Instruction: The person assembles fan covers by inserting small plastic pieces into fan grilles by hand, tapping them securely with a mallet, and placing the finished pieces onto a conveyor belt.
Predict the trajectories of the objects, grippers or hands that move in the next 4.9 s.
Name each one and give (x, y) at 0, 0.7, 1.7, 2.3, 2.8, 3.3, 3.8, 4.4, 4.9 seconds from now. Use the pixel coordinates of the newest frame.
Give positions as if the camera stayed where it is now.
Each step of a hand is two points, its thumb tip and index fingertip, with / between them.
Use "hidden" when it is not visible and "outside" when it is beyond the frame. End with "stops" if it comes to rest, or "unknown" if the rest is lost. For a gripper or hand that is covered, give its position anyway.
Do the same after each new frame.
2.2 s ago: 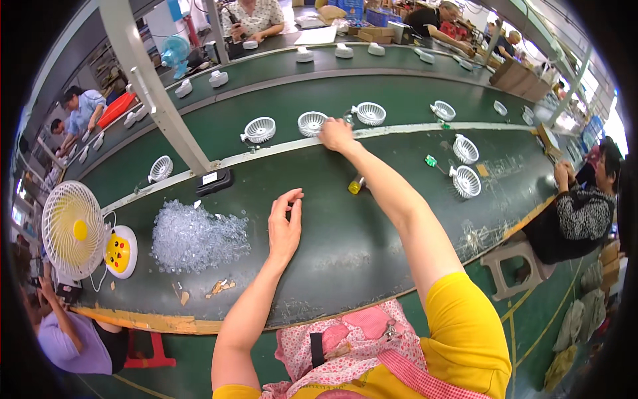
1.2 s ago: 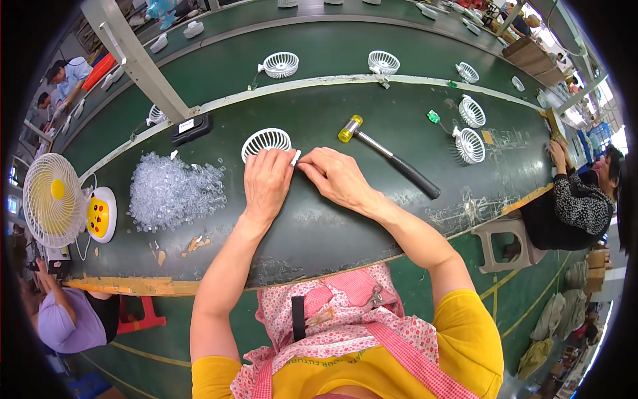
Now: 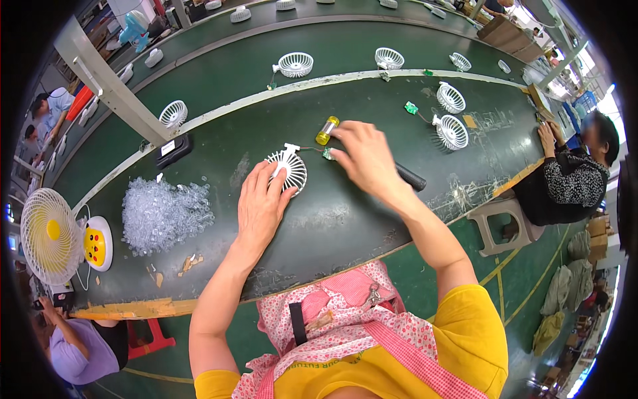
yellow-headed mallet: (397, 170) (361, 146) (374, 137) stops
white fan grille: (285, 173) (257, 192) (266, 198) (272, 194) (288, 206) (321, 64) (411, 46) stops
white fan grille: (173, 114) (173, 114) (173, 114) (173, 114) (173, 114) (173, 114) (272, 73) (254, 162) (255, 158)
left hand: (290, 189)/(285, 170) (280, 181)/(274, 165) (256, 163)/(259, 155) (266, 170)/(266, 158) (274, 176)/(273, 170) (265, 158)/(267, 149) (256, 161)/(256, 148) (278, 175)/(281, 163) (276, 171)/(276, 163)
right hand: (337, 153)/(336, 136) (346, 144)/(344, 133) (284, 166)/(281, 157) (286, 161)/(284, 154) (284, 166)/(277, 169) (312, 68)/(312, 59) (287, 90)/(285, 86) (292, 167)/(288, 148) (292, 169)/(291, 164)

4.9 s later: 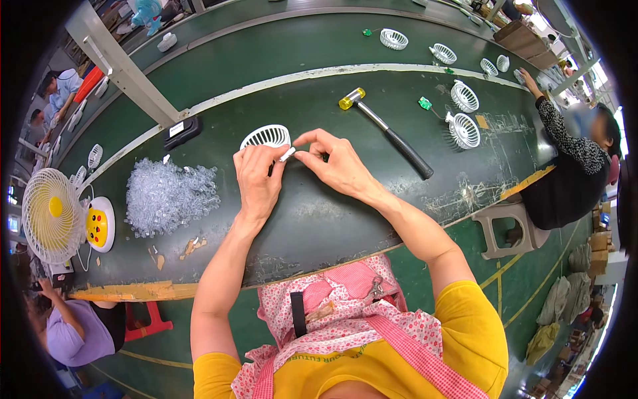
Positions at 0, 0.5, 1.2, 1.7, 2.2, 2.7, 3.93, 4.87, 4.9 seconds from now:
yellow-headed mallet: (387, 131) (387, 131) (396, 127) (371, 141) (378, 136) stops
white fan grille: (266, 143) (306, 160) (317, 154) (276, 171) (286, 169) (275, 181) (388, 48) stops
white fan grille: (464, 131) (464, 131) (464, 131) (464, 131) (464, 131) (464, 131) (464, 131) (266, 141) (262, 142)
left hand: (285, 158)/(286, 150) (296, 166)/(294, 153) (311, 177)/(307, 156) (308, 176)/(305, 158) (220, 167)/(215, 163) (269, 151)/(275, 143) (267, 149)/(267, 135) (285, 165)/(292, 151) (283, 164)/(289, 149)
right hand: (302, 156)/(301, 151) (308, 151)/(302, 151) (382, 130)/(384, 116) (359, 137)/(356, 131) (320, 140)/(315, 132) (299, 152)/(296, 144) (398, 93)/(407, 78) (300, 145)/(293, 129) (299, 148)/(293, 133)

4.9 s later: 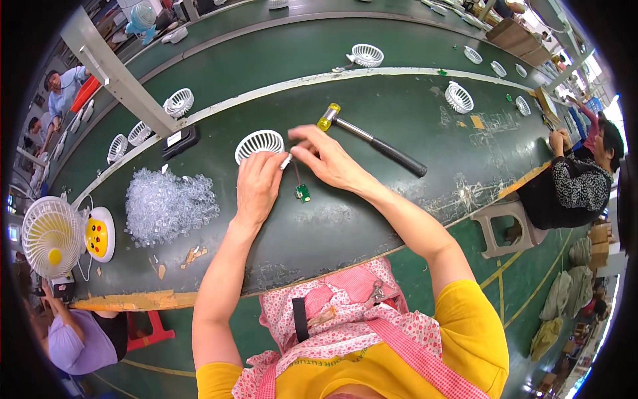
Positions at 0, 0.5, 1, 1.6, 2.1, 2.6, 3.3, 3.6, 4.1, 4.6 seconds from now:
yellow-headed mallet: (373, 141) (373, 141) (373, 141) (373, 141) (378, 135) (375, 141) (371, 154) stops
white fan grille: (259, 150) (251, 152) (270, 151) (296, 168) (295, 168) (293, 175) (289, 180) (285, 189) (287, 189) (298, 120)
left hand: (281, 171)/(286, 156) (274, 167)/(278, 151) (282, 168)/(278, 162) (295, 176)/(291, 155) (299, 185)/(295, 166) (246, 160)/(242, 152) (221, 151)/(221, 151) (256, 155)/(261, 152) (274, 165)/(275, 156) (269, 154)/(269, 138)
right hand: (296, 155)/(290, 141) (289, 166)/(284, 166) (298, 160)/(290, 155) (313, 142)/(313, 137) (367, 134)/(361, 119) (362, 136)/(358, 123) (306, 151)/(307, 145) (294, 161)/(293, 152) (295, 160)/(295, 152) (313, 90)/(311, 88)

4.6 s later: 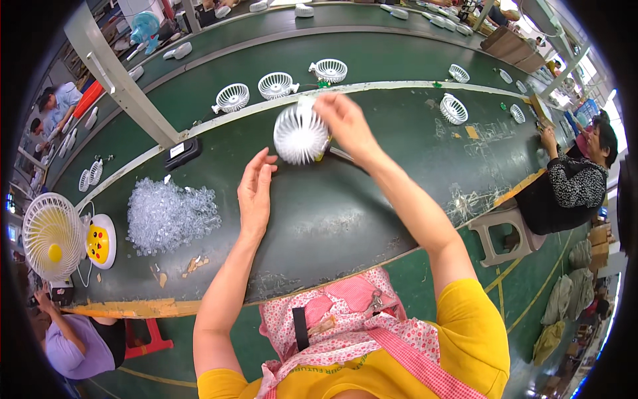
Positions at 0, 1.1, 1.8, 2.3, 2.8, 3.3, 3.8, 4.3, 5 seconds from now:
yellow-headed mallet: (349, 158) (349, 158) (349, 158) (349, 158) (349, 158) (371, 156) (363, 151) stops
white fan grille: (301, 135) (387, 57) stops
white fan grille: (276, 85) (264, 174) (255, 173) (276, 172) (289, 180) (286, 183) (287, 186) (280, 188) (280, 194)
left hand: (271, 167)/(271, 151) (288, 193)/(287, 162) (281, 184)/(280, 176) (287, 186)/(281, 181) (295, 191)/(284, 175) (295, 195)/(287, 181) (254, 175)/(250, 168) (204, 188)/(203, 187) (233, 168)/(233, 163)
right hand: (314, 105)/(312, 103) (290, 192)/(289, 164) (297, 185)/(300, 182) (297, 176)/(289, 174) (308, 159)/(307, 154) (358, 153)/(354, 138) (350, 144)/(347, 133) (303, 167)/(302, 162) (297, 169)/(296, 161)

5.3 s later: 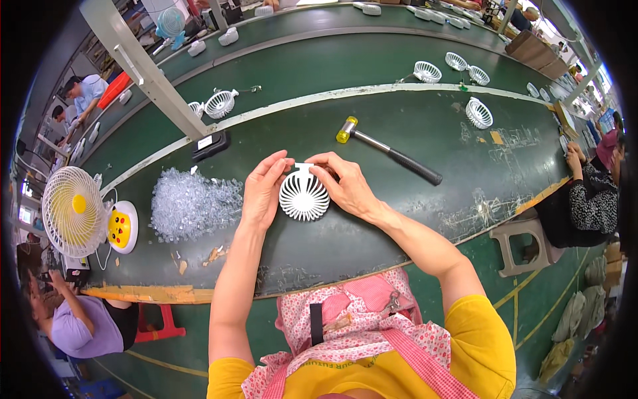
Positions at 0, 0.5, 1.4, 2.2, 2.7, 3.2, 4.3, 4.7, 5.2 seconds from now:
white fan grille: (304, 196) (309, 199) (316, 200) (461, 73) stops
white fan grille: (219, 104) (219, 104) (219, 104) (287, 83) (304, 137) (293, 166) (300, 185) (323, 178) (324, 187)
left hand: (280, 162)/(284, 153) (298, 175)/(299, 167) (297, 168)/(298, 166) (301, 163)/(297, 156) (311, 180)/(292, 142) (314, 184)/(314, 168) (312, 182)/(307, 177) (328, 193)/(320, 175) (333, 206)/(325, 189)
right hand: (313, 170)/(311, 161) (316, 170)/(314, 164) (317, 168)/(318, 164) (303, 92)/(302, 77) (307, 163)/(306, 159) (325, 178)/(321, 166) (320, 175)/(313, 176) (335, 153)/(337, 154) (334, 165)/(337, 164)

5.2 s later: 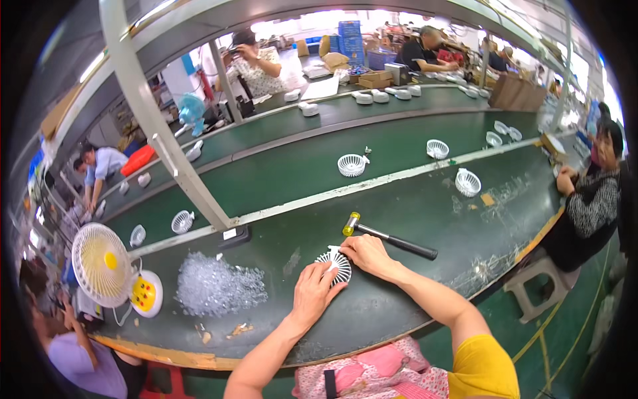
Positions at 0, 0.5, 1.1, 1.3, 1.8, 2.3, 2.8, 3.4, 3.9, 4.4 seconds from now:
yellow-headed mallet: (389, 238) (389, 222) (394, 233) (392, 227) stops
white fan grille: (333, 268) (331, 256) (330, 264) (330, 264) (326, 272) (315, 275) (317, 274) (321, 278) (323, 278) (352, 183)
left hand: (342, 284)/(334, 270) (338, 273)/(334, 257) (307, 261)/(306, 253) (256, 255)/(256, 252) (255, 260)/(254, 259) (294, 249)/(297, 244) (306, 253)/(310, 248) (307, 253)/(309, 250) (311, 254)/(313, 251) (314, 254)/(313, 245)
right hand: (341, 249)/(344, 248) (385, 227)/(385, 218) (385, 235)/(382, 225) (362, 236)/(354, 224) (335, 250)/(334, 248) (323, 253)/(320, 246) (326, 251)/(323, 244) (328, 251)/(327, 248) (326, 253)/(326, 250) (370, 174)/(372, 171)

